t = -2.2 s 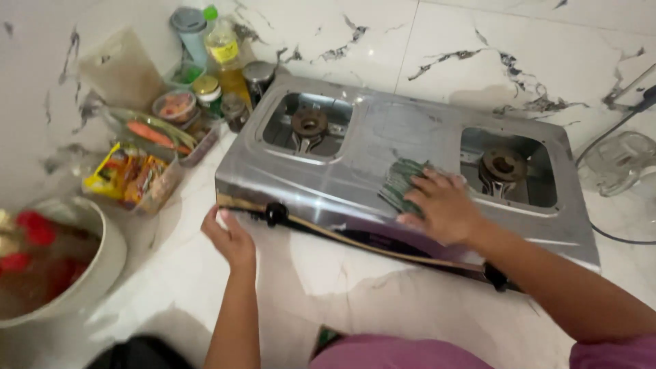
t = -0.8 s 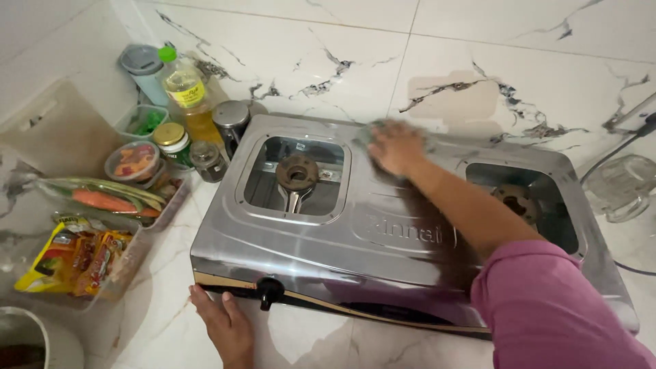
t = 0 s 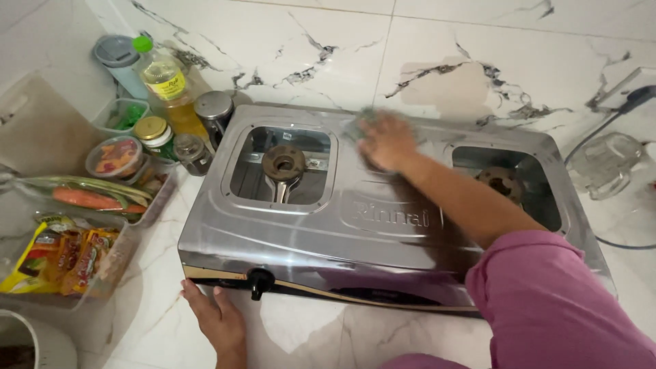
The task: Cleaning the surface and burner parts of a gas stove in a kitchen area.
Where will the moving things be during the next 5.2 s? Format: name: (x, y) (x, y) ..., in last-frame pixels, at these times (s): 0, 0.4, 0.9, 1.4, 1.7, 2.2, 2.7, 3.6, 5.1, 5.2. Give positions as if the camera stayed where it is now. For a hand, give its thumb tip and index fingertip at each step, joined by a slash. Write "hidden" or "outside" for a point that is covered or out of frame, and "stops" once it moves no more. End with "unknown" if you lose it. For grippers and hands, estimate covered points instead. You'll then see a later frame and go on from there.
green striped cloth: (371, 130) (398, 250) (210, 238) (344, 264) (282, 243) (210, 280) (189, 241) (255, 119) (279, 115) (255, 126)
left hand: (218, 288)/(187, 280) (213, 296)/(188, 286) (214, 298)/(188, 286) (202, 302)/(182, 293) (195, 307)/(179, 295) (184, 316)/(171, 304) (183, 317)/(168, 305) (184, 307)/(168, 298) (205, 289)/(186, 277) (203, 289)/(185, 277)
right hand: (355, 141)/(359, 119) (414, 284)/(395, 256) (217, 256)/(196, 234) (360, 289)/(333, 269) (295, 259)/(272, 244) (241, 289)/(230, 290) (203, 259)/(180, 242) (259, 131)/(266, 126) (277, 125)/(278, 120) (256, 130)/(256, 129)

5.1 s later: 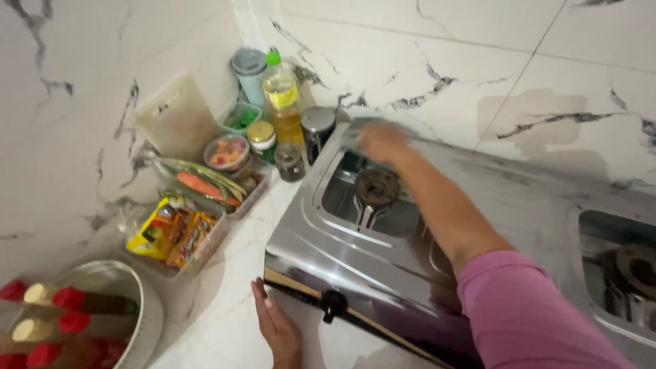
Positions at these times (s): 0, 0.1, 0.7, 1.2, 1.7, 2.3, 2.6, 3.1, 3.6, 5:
green striped cloth: (365, 134) (340, 143) (515, 205) (317, 253) (439, 348) (425, 326) (416, 294) (350, 264) (634, 345) (492, 323)
left hand: (269, 299)/(254, 282) (267, 300)/(253, 283) (264, 295)/(250, 280) (266, 294)/(253, 278) (259, 291)/(247, 275) (255, 289)/(246, 273) (253, 291)/(245, 275) (250, 293)/(241, 276) (256, 281)/(241, 269) (268, 281)/(254, 268)
right hand: (362, 144)/(363, 139) (340, 148)/(340, 147) (521, 218)/(516, 194) (322, 273)/(307, 241) outside/(431, 350) (434, 358)/(415, 332) (404, 321)/(403, 287) (339, 294)/(340, 254) (607, 340)/(645, 338) (455, 344)/(501, 321)

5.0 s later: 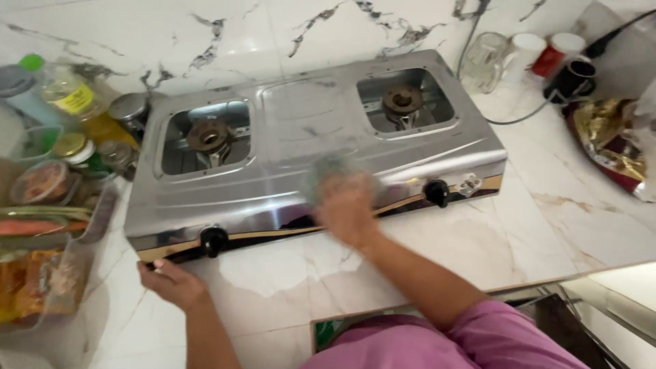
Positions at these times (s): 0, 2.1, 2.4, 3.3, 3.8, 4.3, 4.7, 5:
green striped cloth: (333, 178) (438, 101) (416, 71) (467, 113) (302, 133) (376, 57) (376, 62) (256, 107)
right hand: (319, 206)/(338, 174) (435, 100)/(440, 86) (410, 72)/(416, 59) (462, 137)/(437, 130) (301, 155)/(289, 134) (361, 67)/(359, 53) (364, 69)/(367, 58) (248, 130)/(237, 109)

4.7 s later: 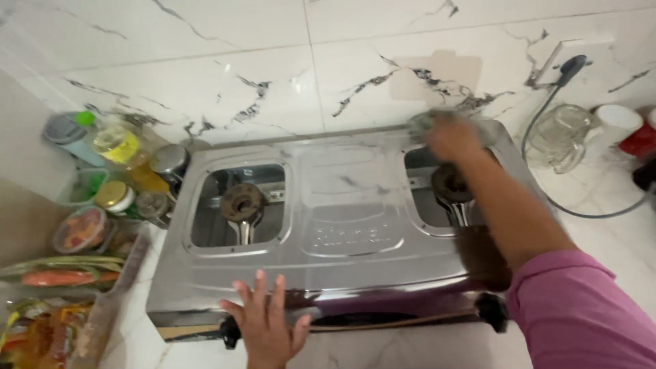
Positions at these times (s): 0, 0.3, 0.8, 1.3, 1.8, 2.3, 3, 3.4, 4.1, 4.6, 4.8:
green striped cloth: (436, 128) (300, 179) (490, 234) (463, 255) (532, 257) (527, 256) (551, 225) (487, 126) (382, 227) (368, 289) (370, 270)
left hand: (304, 313)/(276, 277) (313, 308)/(297, 275) (322, 346)/(314, 354) outside/(359, 359) outside/(344, 351) outside/(349, 352) outside/(336, 344) outside/(348, 353) outside/(345, 357) outside outside
right hand: (421, 136)/(425, 122) (288, 205)/(279, 178) (490, 255)/(486, 224) (451, 284)/(436, 251) (504, 286)/(497, 255) (505, 284)/(501, 255) (548, 242)/(554, 215) (474, 129)/(481, 116) (386, 254)/(365, 228) (385, 310)/(362, 302) (379, 298)/(355, 280)

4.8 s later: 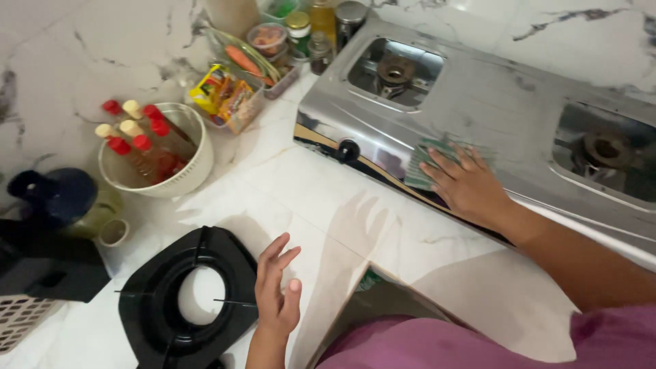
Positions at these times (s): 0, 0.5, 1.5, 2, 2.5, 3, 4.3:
green striped cloth: (441, 164) (313, 87) (485, 60) (566, 78) (419, 131) (344, 128) (470, 173)
left hand: (297, 275)/(297, 249) (267, 230)/(284, 208) (283, 217)/(288, 203) (315, 201)/(323, 193) (281, 224)/(292, 206) (287, 224)/(293, 208) (354, 228)/(358, 213)
right hand: (434, 190)/(423, 166) (308, 103)/(301, 90) (480, 62)/(487, 54) (548, 77)/(562, 62) (425, 162)/(406, 141) (348, 149)/(330, 134) (451, 208)/(449, 169)

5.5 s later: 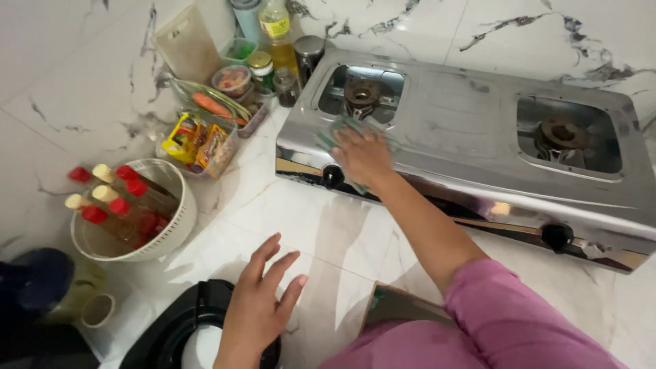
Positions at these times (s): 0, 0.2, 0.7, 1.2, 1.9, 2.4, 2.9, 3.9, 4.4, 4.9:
green striped cloth: (346, 146) (295, 158) (475, 171) (551, 200) (581, 102) (389, 163) (357, 168) (346, 220) stops
black burner pan support: (200, 338) (200, 338) (200, 338) (200, 338) (200, 338) (200, 338) (200, 338) outside (252, 202) (364, 81)
left hand: (303, 280)/(296, 255) (291, 282)/(283, 258) (317, 256)/(312, 235) (421, 246)/(426, 229) (335, 246)/(350, 234) (346, 249)/(354, 231) (315, 323)/(317, 308) outside outside/(243, 357) (294, 262)/(297, 249)
right hand: (336, 154)/(334, 133) (301, 182)/(287, 174) (475, 188)/(477, 181) (552, 200)/(559, 179) (565, 89)/(572, 84) (398, 179)/(379, 165) (356, 187)/(347, 174) (223, 336)/(230, 329) (301, 191)/(310, 189) (380, 90)/(386, 92)

